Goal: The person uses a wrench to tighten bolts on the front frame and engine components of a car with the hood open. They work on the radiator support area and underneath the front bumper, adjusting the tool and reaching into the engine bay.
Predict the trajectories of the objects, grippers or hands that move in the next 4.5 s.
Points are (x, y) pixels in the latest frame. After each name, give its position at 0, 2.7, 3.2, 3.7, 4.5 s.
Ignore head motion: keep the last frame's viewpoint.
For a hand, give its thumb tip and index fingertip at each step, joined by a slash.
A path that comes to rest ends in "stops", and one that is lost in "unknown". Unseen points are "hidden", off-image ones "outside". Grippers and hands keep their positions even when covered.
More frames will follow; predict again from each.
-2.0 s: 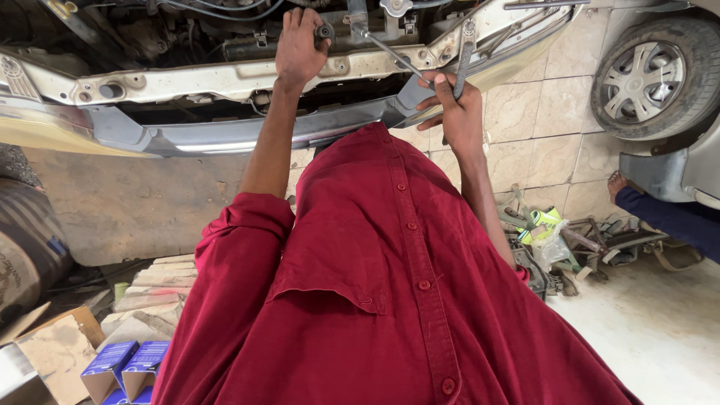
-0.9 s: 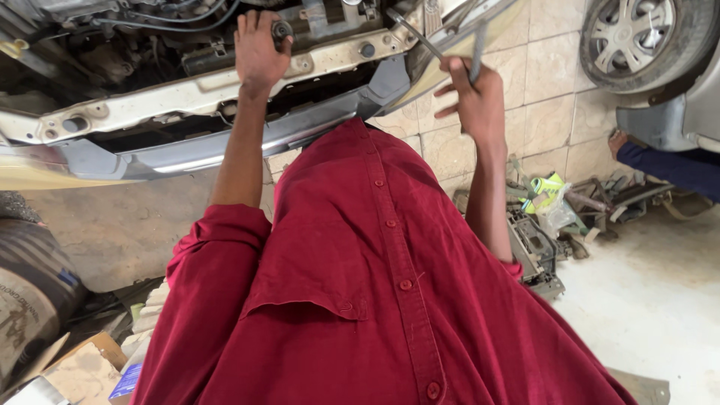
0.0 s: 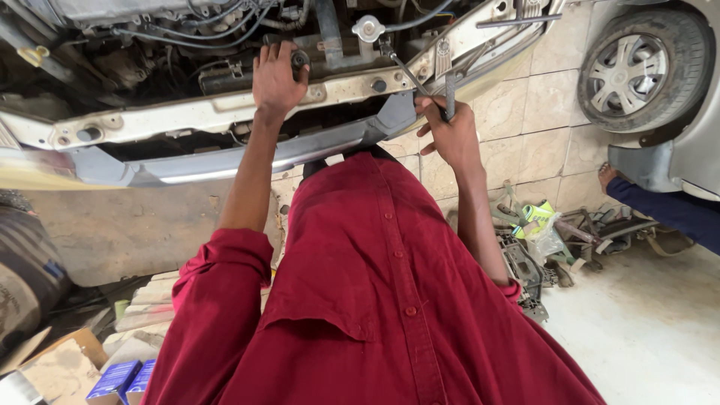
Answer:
T-handle socket wrench with rebar handle: (423, 91) (404, 69) (407, 68) (393, 81) (386, 88)
left hand: (304, 68)/(293, 49) (44, 57)/(45, 63) (56, 54)/(43, 41) (25, 54)/(3, 52) (31, 54)/(18, 51)
right hand: (425, 101)/(416, 100) (413, 56)/(408, 69) (417, 48)/(406, 70) (389, 74)/(388, 82) (383, 84)/(381, 93)

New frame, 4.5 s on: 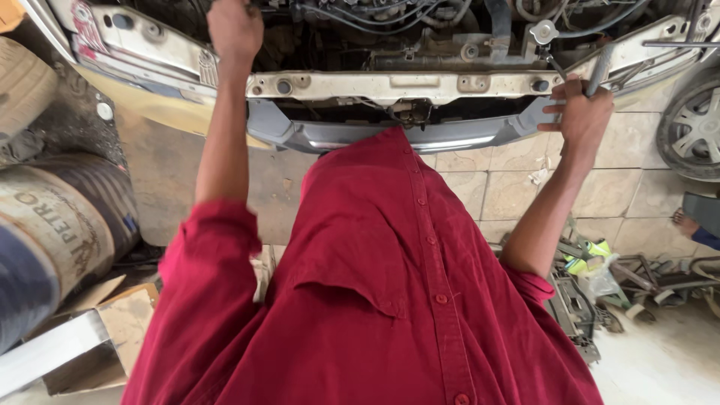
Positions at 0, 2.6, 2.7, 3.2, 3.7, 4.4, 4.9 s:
T-handle socket wrench with rebar handle: (569, 82) (581, 94) (588, 97) (440, 58) (436, 69) (432, 67) (437, 72)
left hand: (250, 8)/(244, 3) (273, 22)/(252, 23) (294, 49)/(269, 43) unknown
right hand: (573, 77)/(558, 88) (598, 101)/(583, 101) (603, 108)/(587, 104) (439, 64)/(441, 73) (442, 78)/(441, 75) (434, 76)/(437, 76) (434, 80)/(440, 85)

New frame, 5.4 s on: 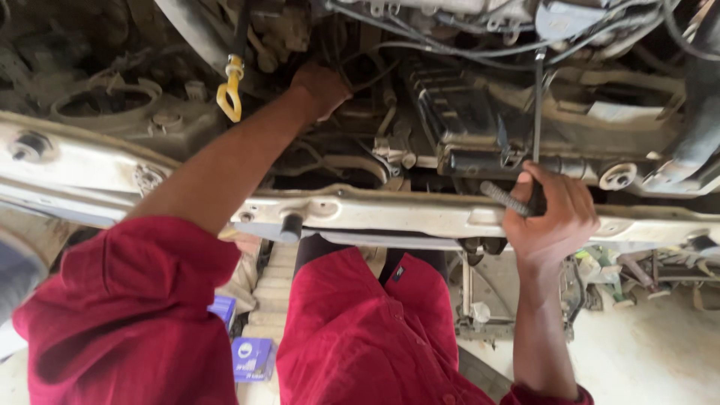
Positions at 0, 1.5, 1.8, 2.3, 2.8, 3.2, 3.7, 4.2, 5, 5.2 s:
T-handle socket wrench with rebar handle: (537, 152) (546, 158) (548, 154) (543, 155) (542, 155) (540, 157) (540, 156) (556, 156) (424, 156) (407, 157)
left hand: (317, 102)/(344, 92) (360, 132)/(392, 126) (370, 124)/(410, 96) (303, 110)/(311, 89) (290, 103)/(291, 89) (307, 110)/(305, 102) (343, 109)/(330, 100) (271, 163)/(270, 146) (271, 166)/(257, 146) (269, 166)/(260, 152)
right hand: (531, 173)/(531, 169) (544, 183)/(546, 181) (544, 183)/(546, 178) (541, 180)/(540, 177) (537, 180)/(539, 179) (534, 182)/(537, 181) (534, 180)/(537, 180) (560, 184)/(566, 180) (453, 166)/(445, 166) (428, 170)/(428, 177)

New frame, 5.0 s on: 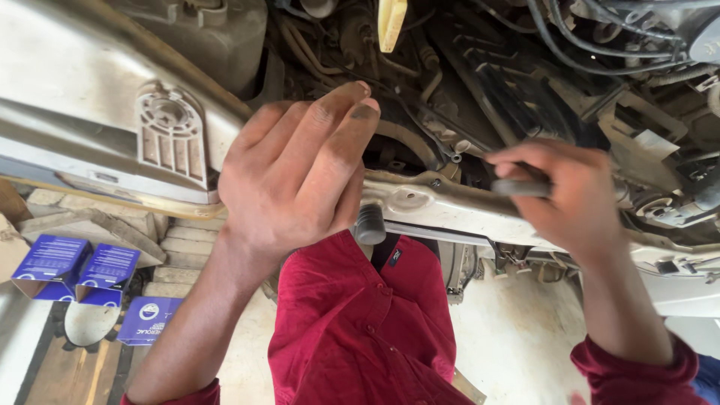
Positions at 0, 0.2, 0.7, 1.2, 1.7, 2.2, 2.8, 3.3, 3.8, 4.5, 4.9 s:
T-handle socket wrench with rebar handle: (477, 146) (456, 142) (439, 154) (429, 143) (411, 127) (416, 150) (431, 152) (426, 159) (429, 143) stops
left hand: (345, 131)/(358, 103) (340, 131)/(355, 112) (325, 138)/(338, 134) (325, 150)/(337, 135) (357, 187)/(358, 158) (324, 195)/(318, 190) (402, 181)/(391, 192) (422, 195)/(396, 203) (438, 183)/(397, 197) (400, 215)/(378, 201) (391, 217)/(370, 223)
right hand: (512, 167)/(500, 164) (480, 164)/(473, 171) (463, 182)/(461, 183) (448, 183)/(446, 174) (375, 201)/(410, 170) (457, 197)/(456, 192) (459, 214)/(476, 195) (443, 227)/(468, 198) (448, 200)/(484, 159) (446, 209)/(482, 163) (449, 210)/(481, 172)

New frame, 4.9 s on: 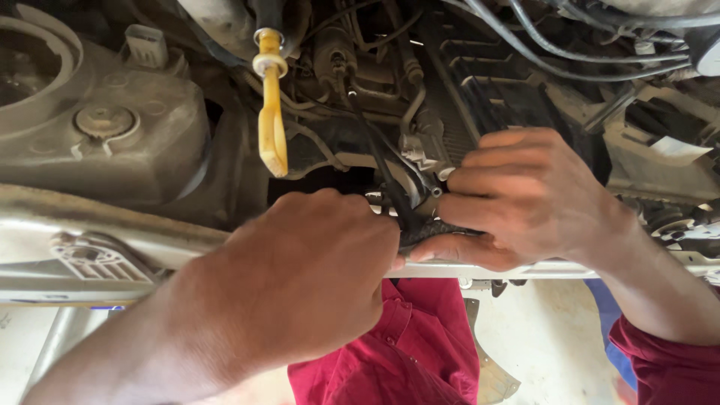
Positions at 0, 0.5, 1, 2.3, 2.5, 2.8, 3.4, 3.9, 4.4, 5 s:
T-handle socket wrench with rebar handle: (395, 194) (400, 197) (445, 199) (399, 212) (397, 206) (400, 205) (346, 193) (389, 199) (366, 199) (398, 205)
left hand: (357, 275)/(338, 281) (416, 253)/(396, 246) (436, 238)/(393, 237) (380, 274)/(355, 212) (369, 260)/(348, 203) (376, 251)/(357, 203) (364, 269)/(325, 217) (362, 251)/(364, 234) (339, 242)/(337, 206) (357, 240)/(373, 217)
right hand: (422, 259)/(457, 215) (434, 263)/(472, 223) (460, 239)/(478, 212) (420, 251)/(459, 219) (422, 236)/(463, 217) (421, 216)/(472, 195) (363, 18)/(366, 59) (458, 161)/(475, 187) (390, 83)/(401, 88) (445, 132)/(454, 156)

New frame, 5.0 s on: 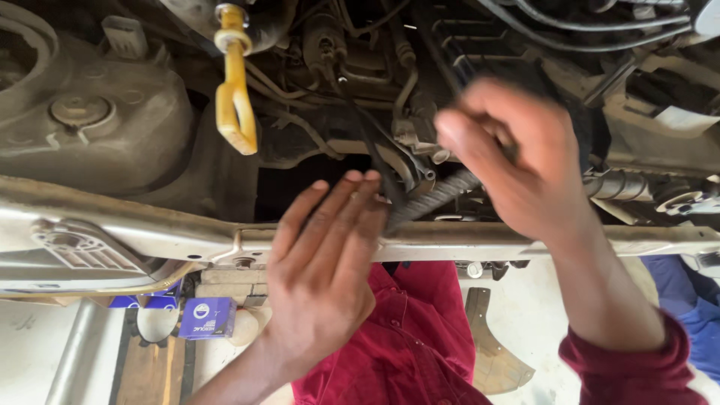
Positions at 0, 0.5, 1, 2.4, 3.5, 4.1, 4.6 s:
T-handle socket wrench with rebar handle: (389, 187) (368, 184) (335, 181) (332, 237) (490, 148) (438, 161) (387, 182)
left hand: (350, 224)/(366, 201) (349, 224)/(344, 197) (325, 214)/(316, 181) (313, 289)/(274, 236) (268, 263)/(265, 200) (273, 269)/(265, 195) (254, 274)/(278, 217)
right hand: (431, 107)/(443, 133) (397, 95)/(405, 104) unknown

